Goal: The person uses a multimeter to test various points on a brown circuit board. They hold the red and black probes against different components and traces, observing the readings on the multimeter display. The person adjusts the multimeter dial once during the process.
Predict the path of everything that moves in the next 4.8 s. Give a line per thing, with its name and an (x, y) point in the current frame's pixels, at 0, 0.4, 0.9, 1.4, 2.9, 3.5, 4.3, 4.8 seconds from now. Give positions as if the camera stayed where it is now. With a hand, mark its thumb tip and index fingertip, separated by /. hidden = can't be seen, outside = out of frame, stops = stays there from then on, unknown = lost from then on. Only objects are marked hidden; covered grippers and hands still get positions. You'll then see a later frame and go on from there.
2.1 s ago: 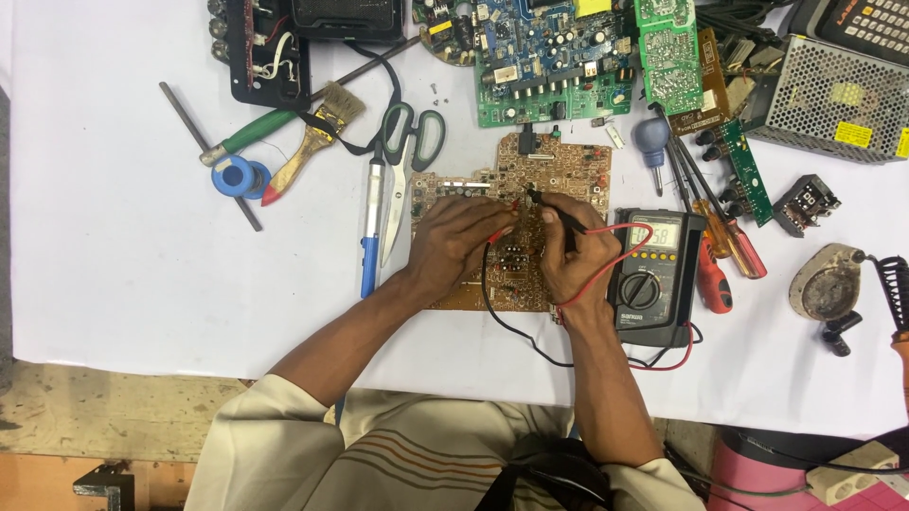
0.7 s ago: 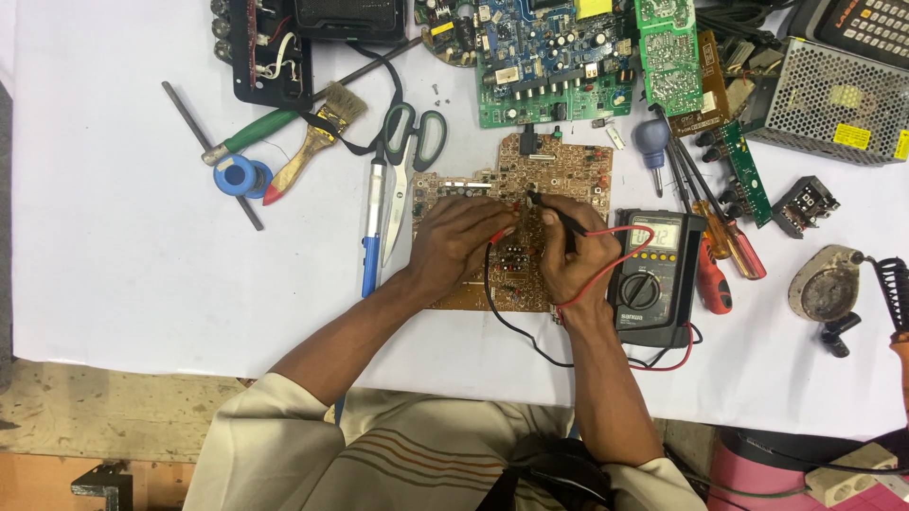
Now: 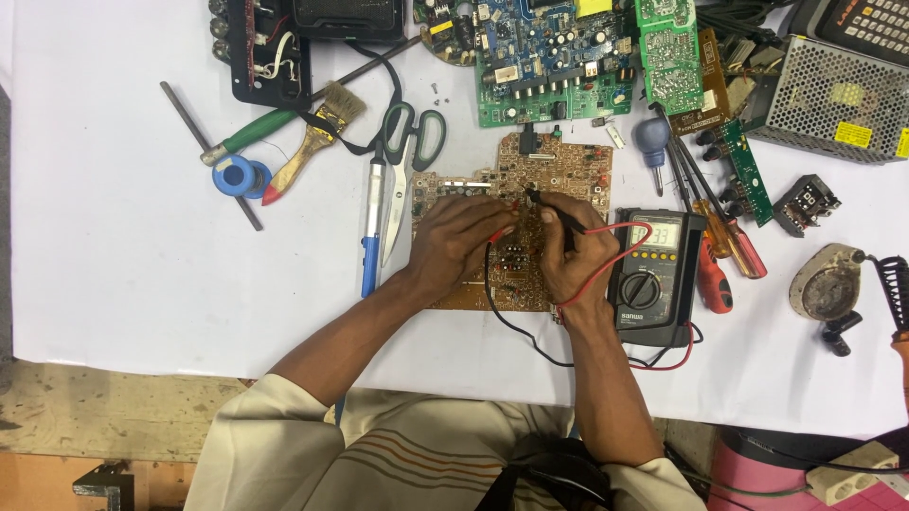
right hand: (551, 204)/(542, 194) (550, 206)/(542, 196) (551, 205)/(543, 195) (549, 206)/(543, 196) (570, 201)/(560, 190) (569, 203)/(559, 194) (571, 204)/(559, 199) (552, 210)/(545, 205)

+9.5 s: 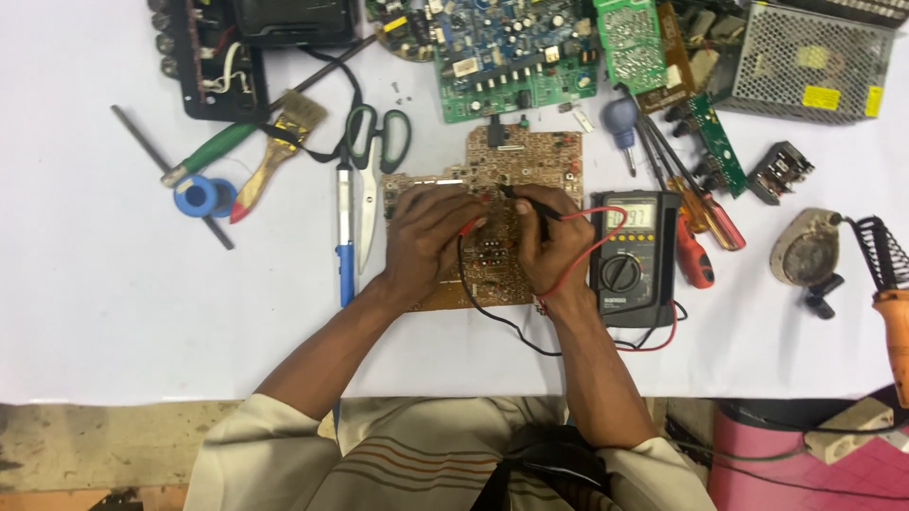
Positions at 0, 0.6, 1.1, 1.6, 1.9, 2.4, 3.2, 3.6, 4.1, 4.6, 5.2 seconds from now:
left hand: (482, 222)/(485, 211) (487, 214)/(492, 204) (492, 207)/(499, 194) (491, 212)/(501, 197) (493, 210)/(500, 195) (495, 211)/(504, 198) (490, 212)/(497, 198) (489, 213)/(497, 196) (491, 216)/(496, 199) (490, 216)/(496, 200) (498, 226)/(499, 214)
right hand: (522, 199)/(514, 192) (536, 194)/(528, 186) (529, 195)/(522, 186) (538, 190)/(530, 181) (533, 192)/(528, 183) (536, 194)/(527, 184) (532, 196)/(523, 185) (533, 194)/(524, 187) (533, 198)/(527, 193) (538, 202)/(526, 201) (533, 205)/(526, 213)

